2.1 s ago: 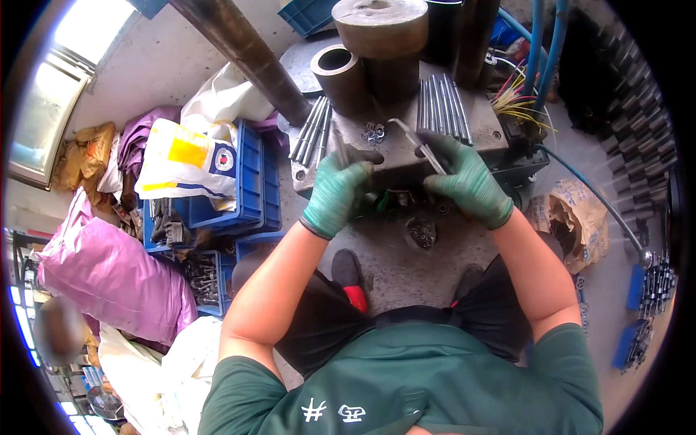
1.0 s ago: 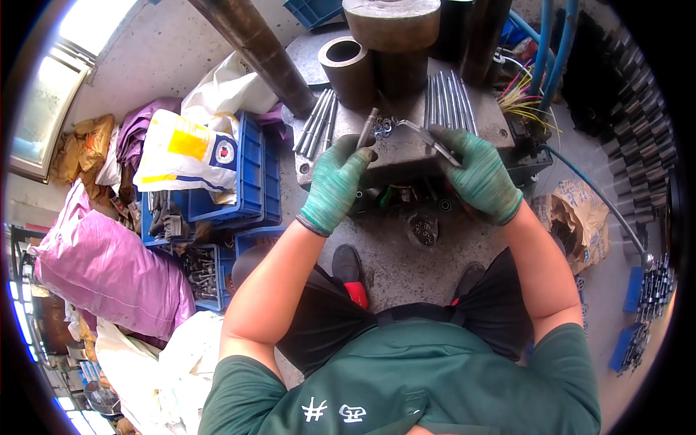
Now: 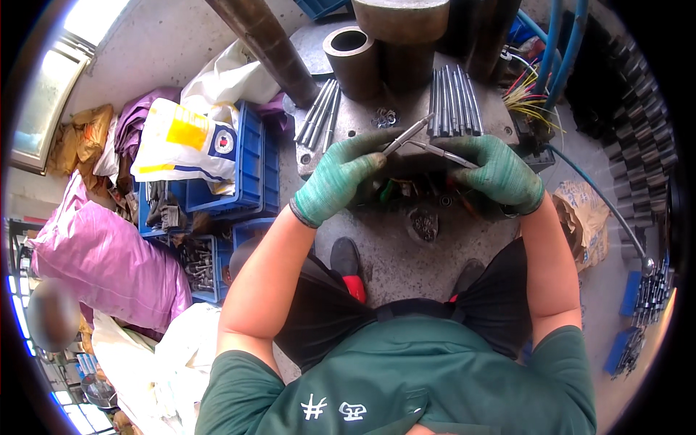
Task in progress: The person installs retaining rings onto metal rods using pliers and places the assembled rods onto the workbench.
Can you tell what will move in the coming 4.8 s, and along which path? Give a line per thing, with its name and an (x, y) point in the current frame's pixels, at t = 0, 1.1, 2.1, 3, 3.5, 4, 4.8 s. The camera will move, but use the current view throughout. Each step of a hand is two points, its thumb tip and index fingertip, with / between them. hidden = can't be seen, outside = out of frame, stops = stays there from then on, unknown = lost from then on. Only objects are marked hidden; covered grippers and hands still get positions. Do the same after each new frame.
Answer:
bent-nose snap ring pliers: (444, 153) (412, 172) (414, 170) (431, 153) (447, 133) (452, 128) (432, 136)
steel rod: (396, 145) (389, 145) (343, 112) (372, 145) (372, 153) (374, 157) (370, 114)
left hand: (384, 160)/(395, 138) (360, 156)/(387, 137) (348, 130)/(352, 102) (367, 149)/(371, 125) (378, 166)/(372, 133) (379, 163)/(372, 138) (377, 125)/(374, 119)
right hand: (457, 175)/(434, 145) (426, 189)/(406, 158) (424, 195)/(412, 161) (434, 181)/(426, 148) (444, 167)/(439, 145) (448, 162)/(442, 139) (431, 164)/(413, 149)

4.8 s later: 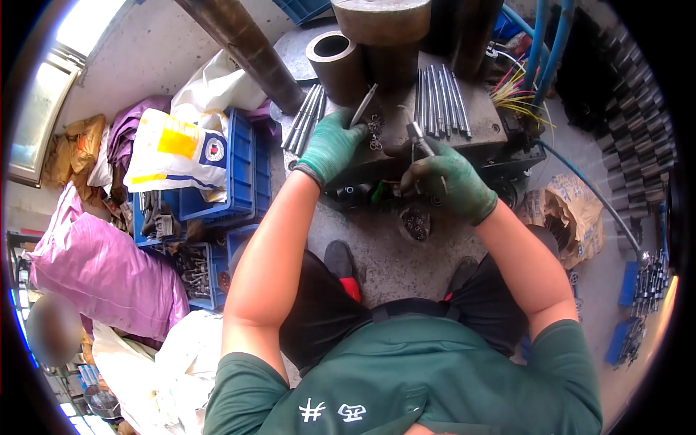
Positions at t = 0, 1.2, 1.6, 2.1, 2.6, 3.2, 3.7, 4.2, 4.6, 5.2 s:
bent-nose snap ring pliers: (419, 138) (398, 153) (420, 133) (435, 151) (422, 173) (423, 158) (481, 96) (474, 105) (479, 97) (425, 152)
steel rod: (357, 117) (339, 134) (354, 131) (378, 151) (381, 169) (359, 139) (308, 104) (308, 101) hidden hidden
steel rod: (462, 103) (462, 103) (462, 103) (462, 103) (462, 103) (462, 103) (462, 103) (462, 103) (469, 95) (391, 154)
left hand: (364, 128)/(361, 123) (355, 136)/(352, 135) (351, 137)/(360, 125) (367, 157)/(375, 142) (374, 163)/(387, 158) (359, 145)/(368, 142) (309, 126)/(312, 110) (314, 119)/(309, 106) (336, 121)/(330, 101) (388, 145)/(390, 132)
right hand: (418, 167)/(400, 152) (420, 175)/(402, 135) (436, 153)/(421, 122) (446, 169)/(427, 140) (440, 193)/(418, 161) (435, 187)/(415, 164) (474, 114)/(477, 94) (476, 118)/(479, 98) (478, 112)/(483, 75) (413, 177)/(405, 144)

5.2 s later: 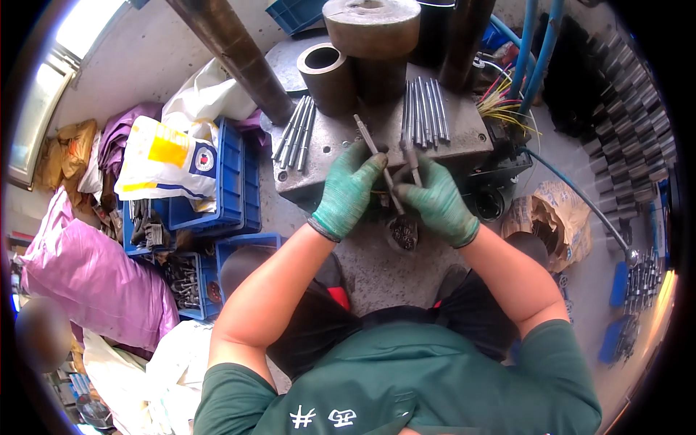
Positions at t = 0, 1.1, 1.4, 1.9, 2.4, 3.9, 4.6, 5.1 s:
bent-nose snap ring pliers: (412, 162) (436, 135) (403, 160) (392, 171) (394, 169) (409, 178) (390, 182) (405, 159)
steel rod: (380, 164) (356, 162) (338, 167) (336, 168) (343, 165) (377, 167) (366, 156) (302, 130)
left hand: (376, 155)/(378, 143) (366, 167)/(362, 166) (346, 151)/(352, 157) (349, 150)/(350, 158) (354, 150)/(359, 160) (357, 169)/(373, 154) (343, 168)/(369, 149) (320, 141)/(327, 115)
right hand: (400, 187)/(393, 154) (436, 164)/(419, 131) (423, 189)/(406, 140) (410, 192)/(392, 153) (419, 186)/(397, 156) (425, 201)/(402, 172) (407, 201)/(384, 167) (405, 183)/(395, 158)

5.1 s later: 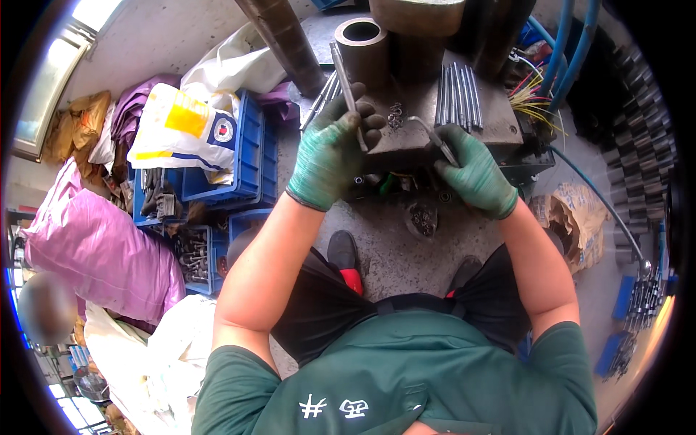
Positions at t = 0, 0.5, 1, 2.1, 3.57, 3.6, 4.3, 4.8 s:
bent-nose snap ring pliers: (439, 142) (381, 155) (385, 161) (423, 123) (419, 139) (418, 139) (446, 121) (433, 157)
steel rod: (349, 96) (325, 98) (329, 94) (376, 120) (353, 127) (353, 127) (379, 122) (400, 143)
left hand: (357, 114)/(364, 89) (336, 116)/(339, 91) (340, 105)/(346, 96) (384, 137)/(390, 139) (367, 121)/(371, 126) (368, 121)/(371, 127) (373, 132)/(381, 119) (387, 145)/(395, 132)
right hand: (437, 166)/(428, 140) (391, 173)/(393, 146) (394, 162)/(394, 152) (417, 131)/(414, 110) (442, 156)/(423, 120) (442, 157)/(423, 120) (452, 136)/(445, 110) (448, 170)/(433, 143)

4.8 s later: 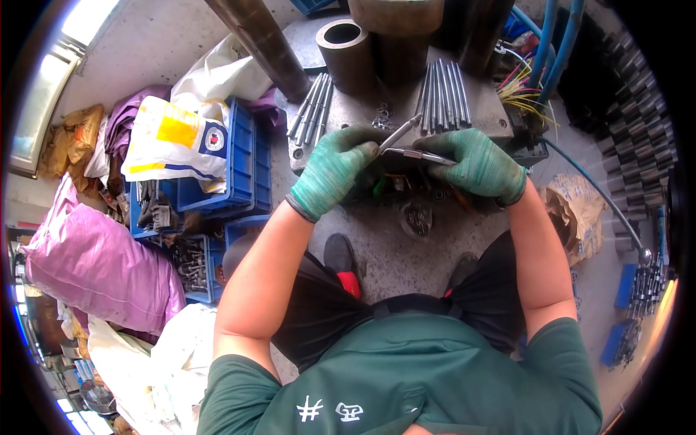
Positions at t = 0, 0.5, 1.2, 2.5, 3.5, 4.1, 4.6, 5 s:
bent-nose snap ring pliers: (422, 156) (423, 154) (450, 118) (468, 97) (403, 155) (420, 139) (440, 127) (422, 129)
steel rod: (387, 144) (385, 147) (372, 130) (308, 96) hidden hidden hidden hidden
steel rod: (463, 94) (463, 94) (463, 94) (467, 89) (348, 112) (339, 112) (399, 136) (354, 121)
left hand: (374, 147)/(382, 133) (378, 139)/(385, 139) (358, 132)/(377, 130) (321, 112)/(314, 96) (341, 100)/(352, 99) (351, 112)/(355, 107) (408, 155)/(405, 141) (372, 129)/(376, 125)
right hand: (437, 168)/(421, 142) (440, 171)/(422, 144) (452, 146)/(437, 126) (474, 112)/(478, 96) (406, 161)/(407, 142) (414, 148)/(416, 136) (419, 143)/(417, 133) (431, 163)/(423, 116)

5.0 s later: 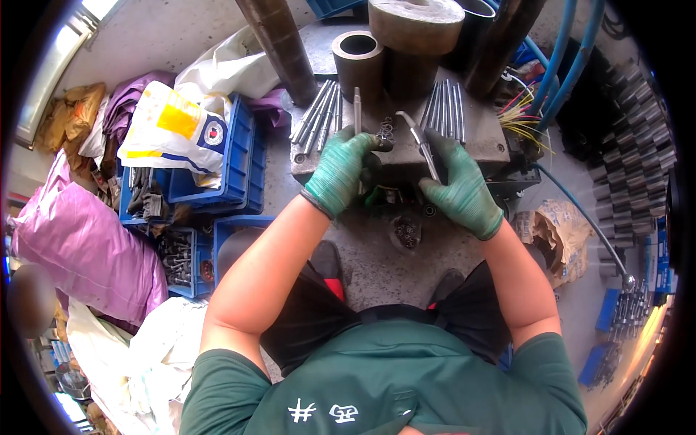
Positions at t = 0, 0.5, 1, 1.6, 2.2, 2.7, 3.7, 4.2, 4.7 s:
bent-nose snap ring pliers: (423, 147) (411, 158) (416, 156) (447, 159) (437, 165) (423, 175) (378, 166) (363, 155) (390, 162)
steel rod: (358, 133) (353, 133) (362, 128) (389, 150) (399, 152) (401, 151) (317, 101) (289, 96) (299, 102)
left hand: (374, 142)/(378, 139) (371, 140)/(372, 138) (372, 140)/(379, 143) (382, 156)/(383, 139) (383, 157)/(397, 138) (375, 157)/(397, 144) (321, 116)/(328, 89) (297, 102)/(307, 83) (318, 106)/(323, 93)
right hand: (428, 180)/(425, 134) (433, 179)/(418, 144) (436, 174)/(423, 143) (451, 179)/(440, 148) (448, 188)/(430, 157) (437, 199)/(411, 172) (393, 175)/(388, 155) (378, 166)/(375, 147) (384, 165)/(384, 156)

